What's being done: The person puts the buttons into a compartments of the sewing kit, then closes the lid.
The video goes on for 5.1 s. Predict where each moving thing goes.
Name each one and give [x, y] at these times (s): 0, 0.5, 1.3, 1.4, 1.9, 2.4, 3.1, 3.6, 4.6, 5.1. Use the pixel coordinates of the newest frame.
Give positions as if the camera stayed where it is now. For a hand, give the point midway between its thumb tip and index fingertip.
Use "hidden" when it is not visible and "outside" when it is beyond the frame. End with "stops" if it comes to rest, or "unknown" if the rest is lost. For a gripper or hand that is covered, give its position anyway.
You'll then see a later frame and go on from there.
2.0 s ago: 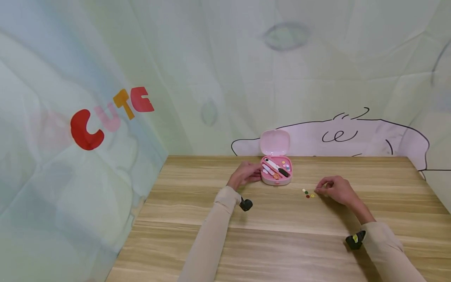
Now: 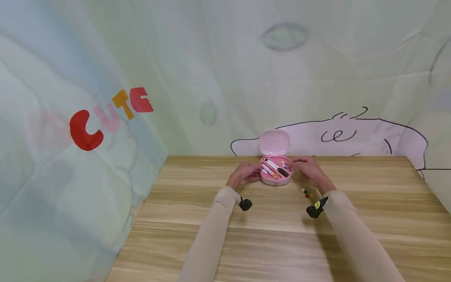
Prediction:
orange button: [311, 196] [311, 196] [311, 196] [311, 196] [311, 196] [311, 196] [310, 195] [309, 194] [300, 179] [293, 169]
right hand: [279, 163] [275, 158] [279, 160] [281, 161] [290, 172] [298, 186] [300, 194] [301, 194] [290, 178] [283, 168]

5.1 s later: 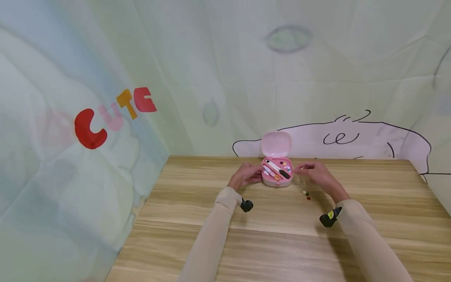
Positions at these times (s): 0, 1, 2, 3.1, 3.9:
orange button: [295, 171] [284, 162] stops
right hand: [285, 169] [276, 161] [276, 161] [292, 179] [295, 190]

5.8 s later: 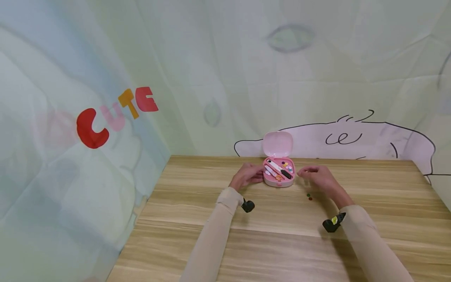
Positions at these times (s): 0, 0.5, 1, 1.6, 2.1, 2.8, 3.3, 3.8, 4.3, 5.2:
pale yellow button: [298, 174] [294, 165] [289, 162] stops
right hand: [289, 172] [285, 164] [284, 161] [285, 161] [291, 169] [298, 187] [298, 191] stops

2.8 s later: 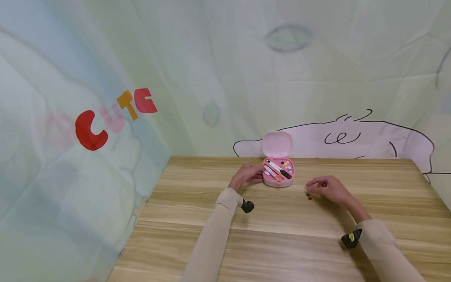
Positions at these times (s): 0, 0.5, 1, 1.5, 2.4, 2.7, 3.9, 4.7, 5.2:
dark green button: [308, 195] [308, 195] [308, 194] [309, 195] [307, 197] [304, 187] [291, 163] stops
right hand: [297, 187] [297, 191] [298, 191] [298, 193] [298, 194] [294, 185] [282, 162] [285, 162] [294, 176]

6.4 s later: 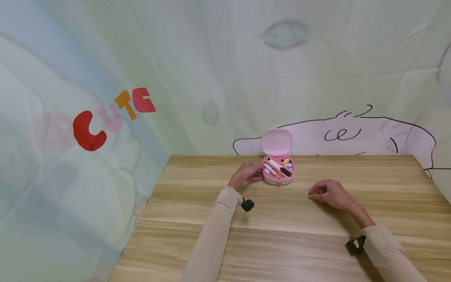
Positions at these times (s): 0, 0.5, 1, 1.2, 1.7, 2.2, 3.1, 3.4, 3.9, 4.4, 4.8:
pink sewing kit case with hinged lid: [278, 157] [278, 157] [278, 157] [278, 157] [278, 157] [278, 157] [277, 158] [278, 158] [278, 167] stops
dark red button: [309, 196] [307, 194] [301, 184] [298, 177] [294, 168] [288, 164] [287, 166] [287, 166] hidden hidden hidden
right hand: [299, 195] [298, 192] [291, 182] [288, 176] [283, 166] [280, 163] [285, 139] [284, 138] [279, 153] [279, 163] [279, 164]

